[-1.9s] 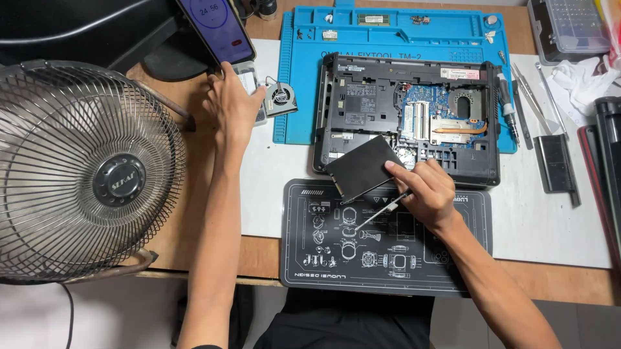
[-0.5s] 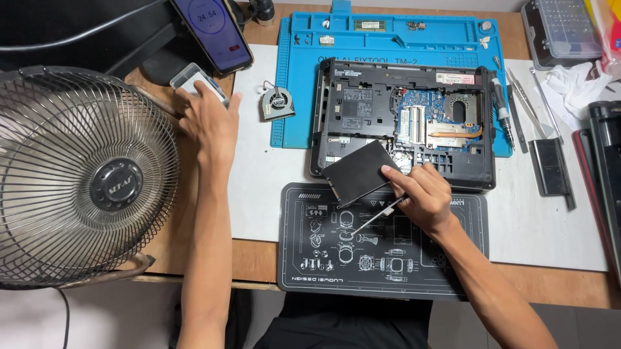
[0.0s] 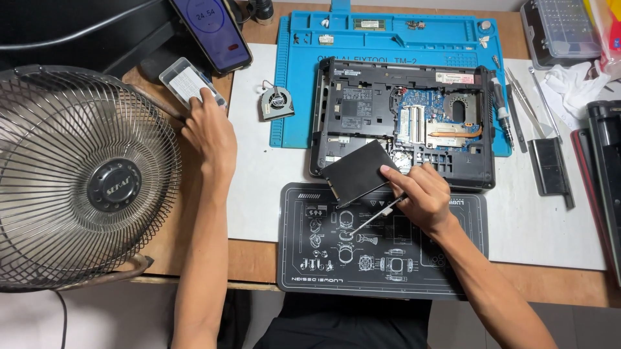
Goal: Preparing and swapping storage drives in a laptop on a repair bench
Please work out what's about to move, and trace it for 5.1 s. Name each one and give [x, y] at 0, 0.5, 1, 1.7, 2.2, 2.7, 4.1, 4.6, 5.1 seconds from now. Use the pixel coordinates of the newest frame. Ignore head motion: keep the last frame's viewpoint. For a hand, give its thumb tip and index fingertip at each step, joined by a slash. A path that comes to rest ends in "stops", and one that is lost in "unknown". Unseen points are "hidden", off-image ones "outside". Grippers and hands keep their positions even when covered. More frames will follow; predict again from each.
black 2.5-inch SSD: [359, 173] [359, 173] [355, 173] [356, 173] [357, 173] [359, 173] [362, 169] [321, 146] [265, 98]
thin black-handled screwdriver: [382, 212] [381, 213] [377, 213] [378, 212] [380, 213] [380, 215] [383, 211] [329, 174] [347, 128]
small silver laptop cooling fan: [277, 103] [277, 103] [277, 103] [277, 103] [277, 103] [282, 96] [365, 44] [360, 43] [360, 43]
left hand: [220, 110]/[205, 93] [252, 128]/[250, 131] [265, 150]/[265, 150] [251, 106]/[249, 109] [250, 100]/[253, 99] [295, 109]/[279, 79] [370, 53]/[361, 42] [330, 141]/[338, 119] [261, 93]/[265, 86]
right hand: [391, 176]/[382, 170] [389, 176]/[380, 169] [386, 175]/[378, 169] [387, 175]/[379, 170] [388, 176]/[379, 170] [390, 175]/[380, 169] [401, 167]/[389, 164] [354, 141]/[342, 130] [373, 141]/[367, 129]

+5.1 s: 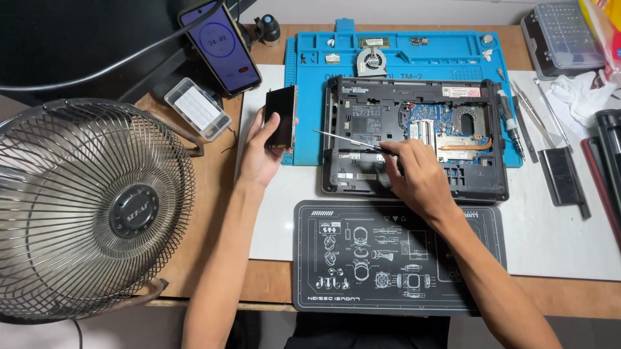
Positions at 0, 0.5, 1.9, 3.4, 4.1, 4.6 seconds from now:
black 2.5-inch SSD: [280, 117] [290, 123] stops
thin black-handled screwdriver: [361, 143] [349, 164] [354, 168] [358, 160] [362, 157] [362, 155]
left hand: [276, 113]/[280, 105] [290, 123]/[291, 106] [298, 128]/[288, 95] stops
right hand: [387, 155]/[382, 144] [373, 177]/[370, 169] [376, 176]/[386, 185] [381, 169]/[383, 165] [383, 164]/[385, 157] [386, 163]/[387, 157]

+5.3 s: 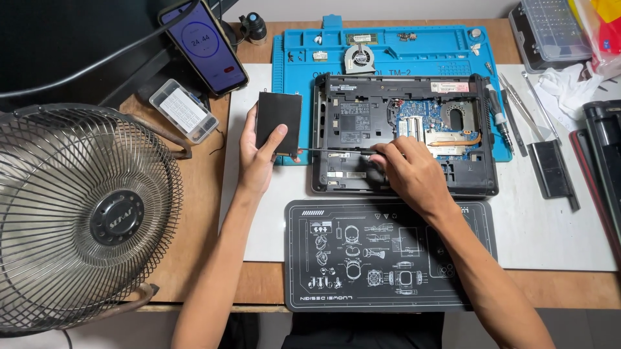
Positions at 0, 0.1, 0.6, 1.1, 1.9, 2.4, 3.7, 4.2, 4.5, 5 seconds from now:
black 2.5-inch SSD: [278, 123] [278, 123] [279, 125] [280, 125] [292, 131] [301, 137] [375, 142] [368, 147] [365, 150] [365, 151]
thin black-handled screwdriver: [351, 151] [351, 150] [351, 151] [352, 150] [359, 145] [382, 159] [380, 215] [375, 215] [374, 218] [374, 220]
left hand: [285, 124]/[272, 97] [285, 124]/[270, 95] [276, 127]/[277, 106] [277, 124]/[284, 118] [302, 138]/[305, 134] [308, 141]/[309, 143] [258, 115]/[262, 121] [248, 135]/[249, 134] stops
right hand: [374, 156]/[376, 150] [376, 155]/[375, 149] [375, 155]/[375, 148] [375, 154]/[374, 145] [377, 151]/[379, 143] [376, 161]/[381, 156] [384, 171]/[391, 185] [375, 174]/[385, 184] [374, 177]/[383, 183] [374, 179]/[382, 185]

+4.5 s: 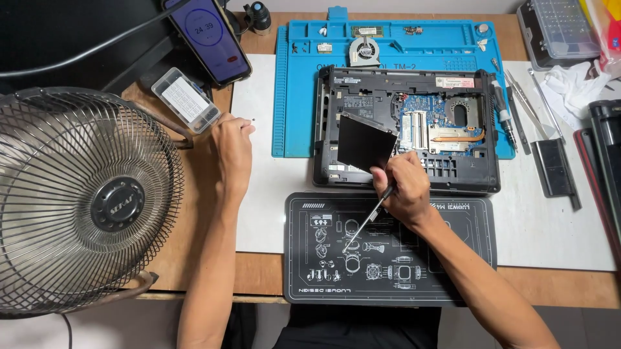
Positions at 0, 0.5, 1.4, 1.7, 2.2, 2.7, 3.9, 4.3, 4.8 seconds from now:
black 2.5-inch SSD: [366, 144] [366, 145] [365, 147] [366, 146] [366, 146] [363, 145] [366, 148] [362, 152] [275, 133]
thin black-handled screwdriver: [374, 213] [373, 215] [372, 217] [373, 216] [372, 216] [371, 216] [373, 219] [369, 221] [381, 175]
left hand: [251, 126]/[250, 124] [249, 126]/[251, 126] [244, 118]/[247, 117] [241, 118]/[247, 116] [249, 118]/[251, 117] [253, 117]/[254, 117] [302, 127]/[306, 124] [346, 177]/[347, 162] [259, 109]/[266, 115]
right hand: [374, 171]/[383, 178] [374, 174]/[383, 180] [375, 174]/[383, 180] [375, 174]/[384, 181] [373, 174]/[383, 178] [372, 174]/[381, 180] [375, 176]/[383, 181] [370, 178]/[379, 183] [374, 171]/[376, 165]

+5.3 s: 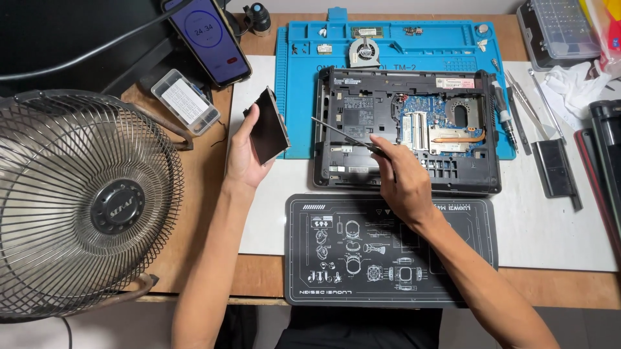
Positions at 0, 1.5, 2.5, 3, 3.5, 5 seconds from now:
black 2.5-inch SSD: [268, 127] [278, 134] [285, 143] [285, 145] [289, 149] [293, 151]
thin black-handled screwdriver: [357, 141] [367, 140] [367, 141] [367, 141] [366, 144] [368, 147]
left hand: [259, 100]/[267, 109] [287, 125]/[259, 73] [291, 130]/[281, 87] [291, 130]/[285, 89] [299, 137]/[296, 94] [303, 141]/[305, 97]
right hand: [377, 154]/[369, 138] [400, 152]/[396, 143] stops

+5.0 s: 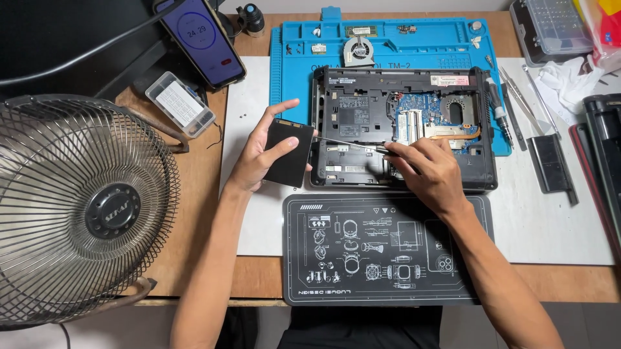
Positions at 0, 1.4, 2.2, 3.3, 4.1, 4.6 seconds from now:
left hand: [297, 143]/[298, 99] [299, 143]/[300, 100] [298, 144]/[299, 100] [296, 138]/[296, 96] [293, 136]/[300, 103] [312, 145]/[316, 130]

